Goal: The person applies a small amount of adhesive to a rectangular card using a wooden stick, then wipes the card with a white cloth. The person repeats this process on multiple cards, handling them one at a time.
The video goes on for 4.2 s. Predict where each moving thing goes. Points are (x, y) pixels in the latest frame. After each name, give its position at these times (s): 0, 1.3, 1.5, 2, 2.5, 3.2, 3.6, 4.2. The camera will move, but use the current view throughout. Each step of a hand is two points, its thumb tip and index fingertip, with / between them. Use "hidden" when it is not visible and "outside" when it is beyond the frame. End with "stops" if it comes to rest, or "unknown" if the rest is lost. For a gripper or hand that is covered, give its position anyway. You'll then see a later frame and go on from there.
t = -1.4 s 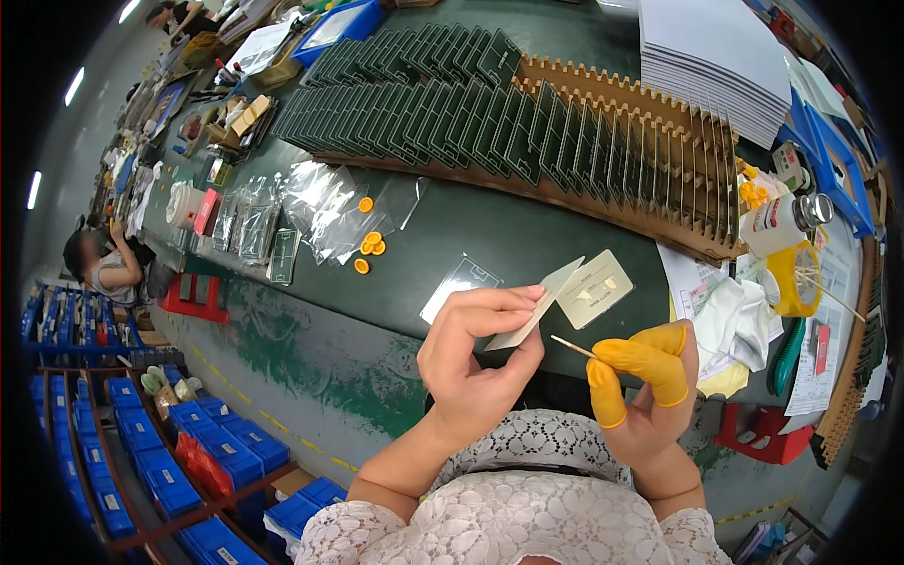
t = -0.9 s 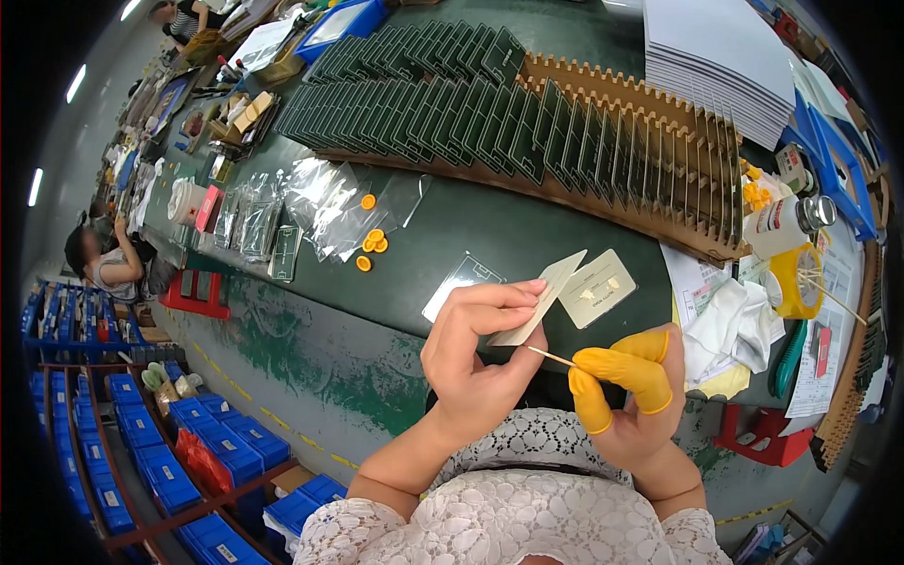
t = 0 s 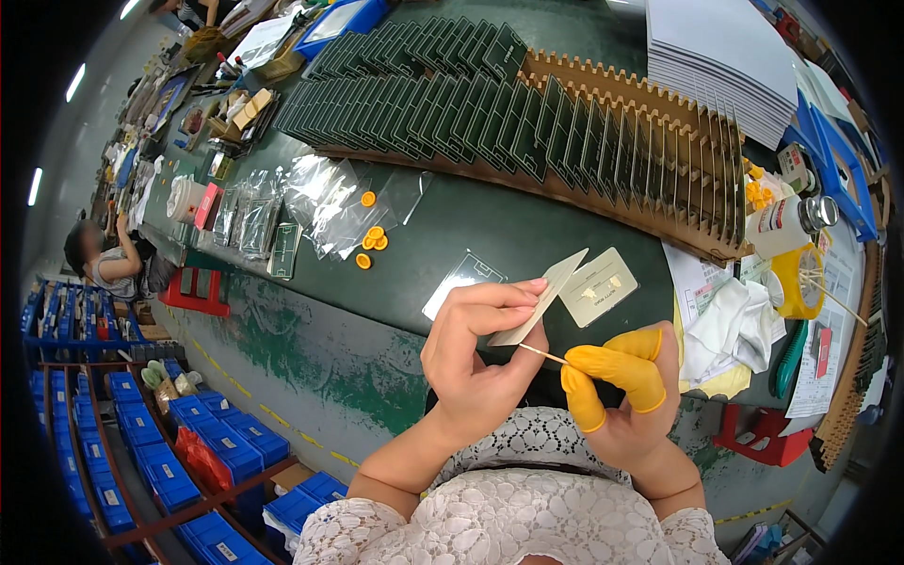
green and cream printed card: (541, 298) (537, 300) (538, 300) (535, 300) (536, 303) (537, 303) (536, 304) (522, 298)
small wooden stick: (545, 355) (551, 348) (547, 352) (536, 364) (540, 361) (544, 354) (542, 354) (621, 320)
left hand: (540, 317)/(521, 312) (535, 322)/(514, 316) (533, 322)/(514, 318) (533, 321)/(510, 319) (535, 324)/(511, 320) (533, 326)/(511, 320) (533, 326)/(511, 320) (512, 316)/(483, 312)
right hand: (556, 375)/(577, 353) (559, 370)/(580, 346) (557, 372)/(575, 350) (549, 384)/(566, 360) (551, 379)/(572, 353) (557, 372)/(576, 348) (556, 371)/(573, 348) (621, 343)/(640, 327)

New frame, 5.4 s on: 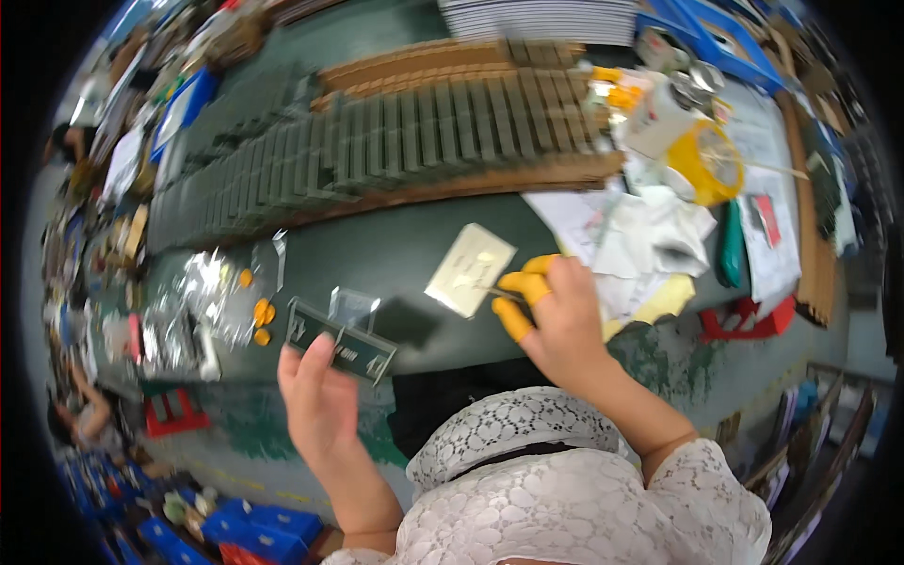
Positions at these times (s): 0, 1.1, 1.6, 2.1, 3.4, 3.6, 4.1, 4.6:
green and cream printed card: (342, 343) (394, 410) (397, 469) (378, 437) (389, 322) (358, 312) (390, 328) (449, 333)
white wiping cloth: (643, 236) (640, 240) (692, 278) (666, 265) (655, 228) (688, 219) (713, 183) (703, 79)
left hand: (317, 342)/(306, 305) (376, 410)/(359, 371) (378, 473)/(360, 454) (359, 434)/(343, 414) (375, 311)/(370, 276) (337, 311)/(326, 276) (379, 319)/(369, 288) (452, 327)/(440, 298)
right hand: (507, 307)/(516, 288) (667, 265)/(660, 246) (721, 280)/(697, 256) (699, 262)/(694, 240) (676, 233)/(673, 213) (721, 232)/(707, 187) (709, 171)/(711, 147) (715, 118)/(704, 90)

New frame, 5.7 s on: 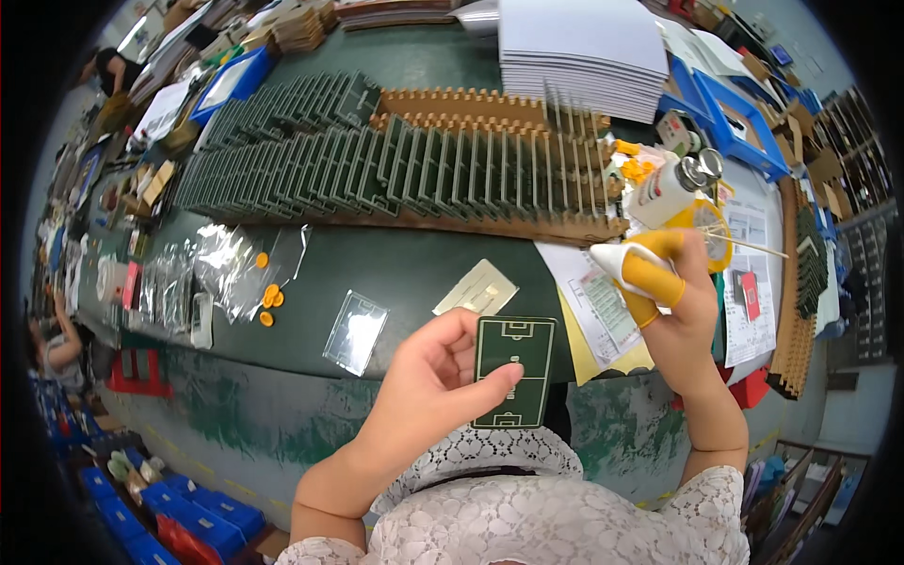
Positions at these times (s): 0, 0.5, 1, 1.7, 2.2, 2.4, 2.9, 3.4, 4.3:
green and cream printed card: (513, 371) (510, 372) (509, 374) (469, 351) (468, 350) (463, 349) (464, 349) (474, 356) (492, 368)
white wiping cloth: (619, 261) (616, 276) (572, 302) (604, 289) (632, 288) (623, 285) (612, 287) (634, 299) (706, 165)
left hand: (519, 371)/(507, 345) (515, 372)/(503, 349) (517, 374)/(502, 349) (473, 346)/(458, 327) (470, 340)/(457, 320) stops
right hand: (620, 290)/(614, 261) (598, 318)/(612, 294) (576, 352)/(573, 353) (620, 290)/(614, 269) (655, 273)/(652, 261) (658, 306)/(654, 288) (636, 295)/(642, 291) (669, 291)/(672, 288) (707, 196)/(700, 178)

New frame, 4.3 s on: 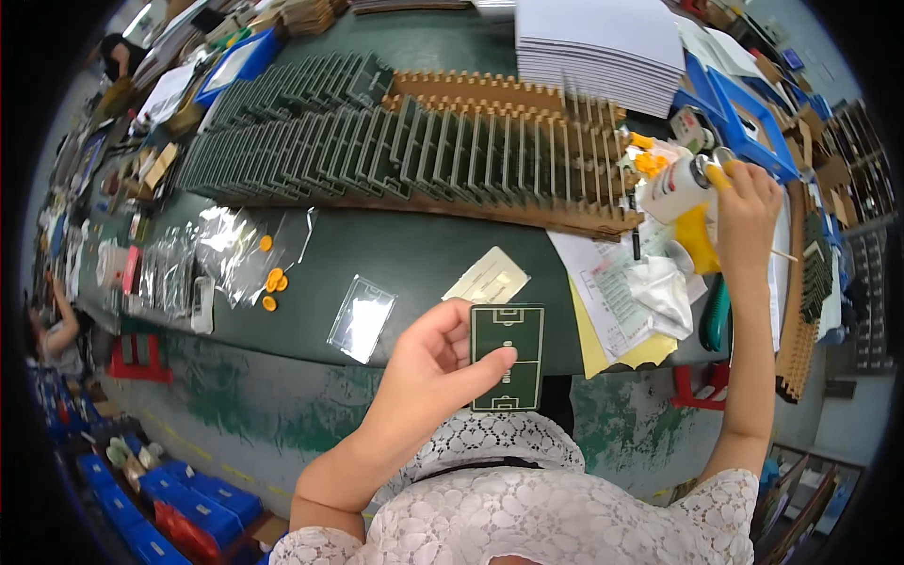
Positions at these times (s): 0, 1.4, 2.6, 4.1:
green and cream printed card: (506, 357) (550, 409) (525, 359) (538, 379)
white wiping cloth: (722, 162) (607, 282) (611, 275) (572, 294)
left hand: (510, 356)/(506, 321) (553, 420)/(551, 396) (528, 353)/(517, 335) (544, 374)/(535, 353)
right hand: (721, 194)/(715, 176) (619, 319)/(612, 308) (627, 312)/(618, 284) (573, 355)/(567, 348)

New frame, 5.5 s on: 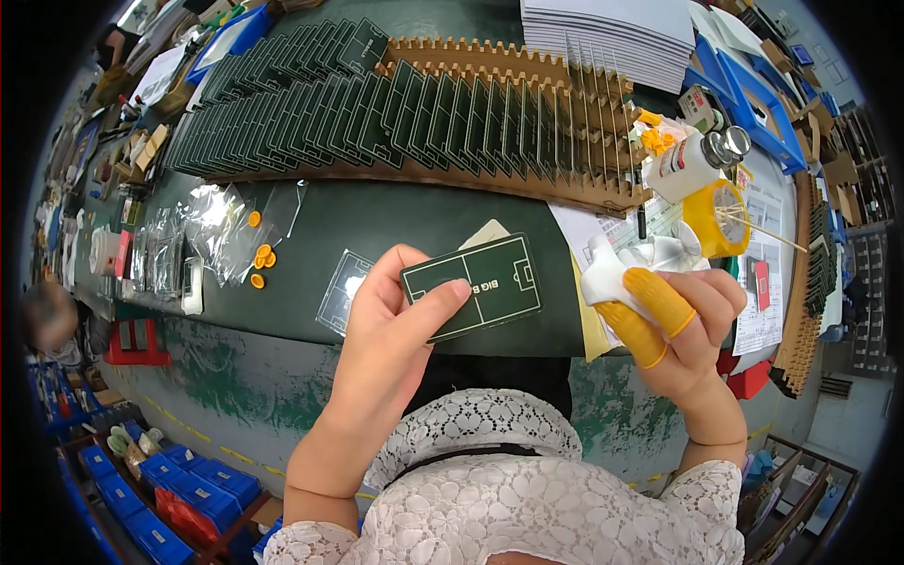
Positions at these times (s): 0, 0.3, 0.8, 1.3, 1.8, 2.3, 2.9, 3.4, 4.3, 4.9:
green and cream printed card: (472, 288) (482, 276) (484, 272) (525, 319) (557, 342) (498, 259) (497, 252) (488, 262) (440, 247) (518, 313)
white wiping cloth: (612, 274) (615, 265) (614, 267) (580, 259) (603, 281) (573, 324) (505, 325) (581, 269) (637, 292) (658, 260)
left hand: (459, 286)/(441, 279) (469, 276)/(450, 269) (473, 271)/(447, 274) (507, 322)/(470, 309) (543, 341)/(511, 326) (488, 255)/(465, 261) (485, 253)/(461, 252) (476, 259)/(449, 262) (405, 254)/(412, 246) (489, 333)/(475, 345)
right hand: (606, 312)/(609, 300) (615, 301)/(634, 282) (627, 277)/(621, 253) (613, 263)/(593, 231) (607, 295)/(588, 258) (583, 339)/(577, 331) (532, 353)/(533, 350) (589, 306)/(589, 283) (629, 263)/(612, 229) (658, 265)/(666, 230)

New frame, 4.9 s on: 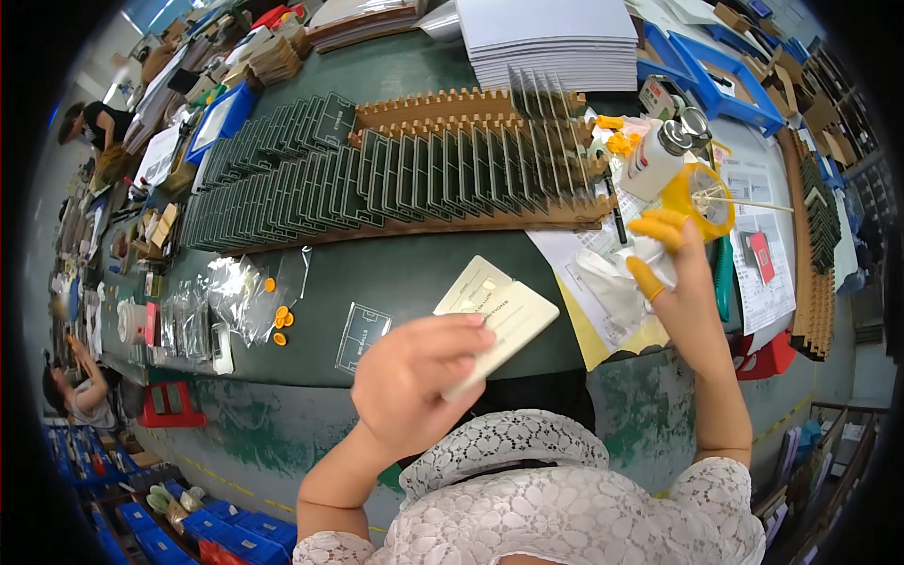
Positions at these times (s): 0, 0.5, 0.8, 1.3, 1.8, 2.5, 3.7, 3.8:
green and cream printed card: (494, 336) (514, 363) (535, 312) (536, 294) (503, 387) (418, 339) stops
white wiping cloth: (616, 287) (616, 287) (616, 287) (616, 287) (616, 287) (614, 281) (633, 279) (634, 279)
left hand: (474, 357)/(457, 368) (494, 394)/(503, 410) (411, 328)/(394, 284) (404, 332)/(393, 300) (501, 401)/(499, 373) (422, 343)/(419, 307) (413, 335)/(410, 306) (413, 335)/(410, 306)
right hand: (638, 264)/(637, 230) (556, 355)/(544, 245) (570, 316)/(586, 210) (568, 301)/(581, 204) (552, 369)/(530, 291) (619, 267)/(622, 252) (641, 296)/(654, 288) (642, 292)/(654, 285)

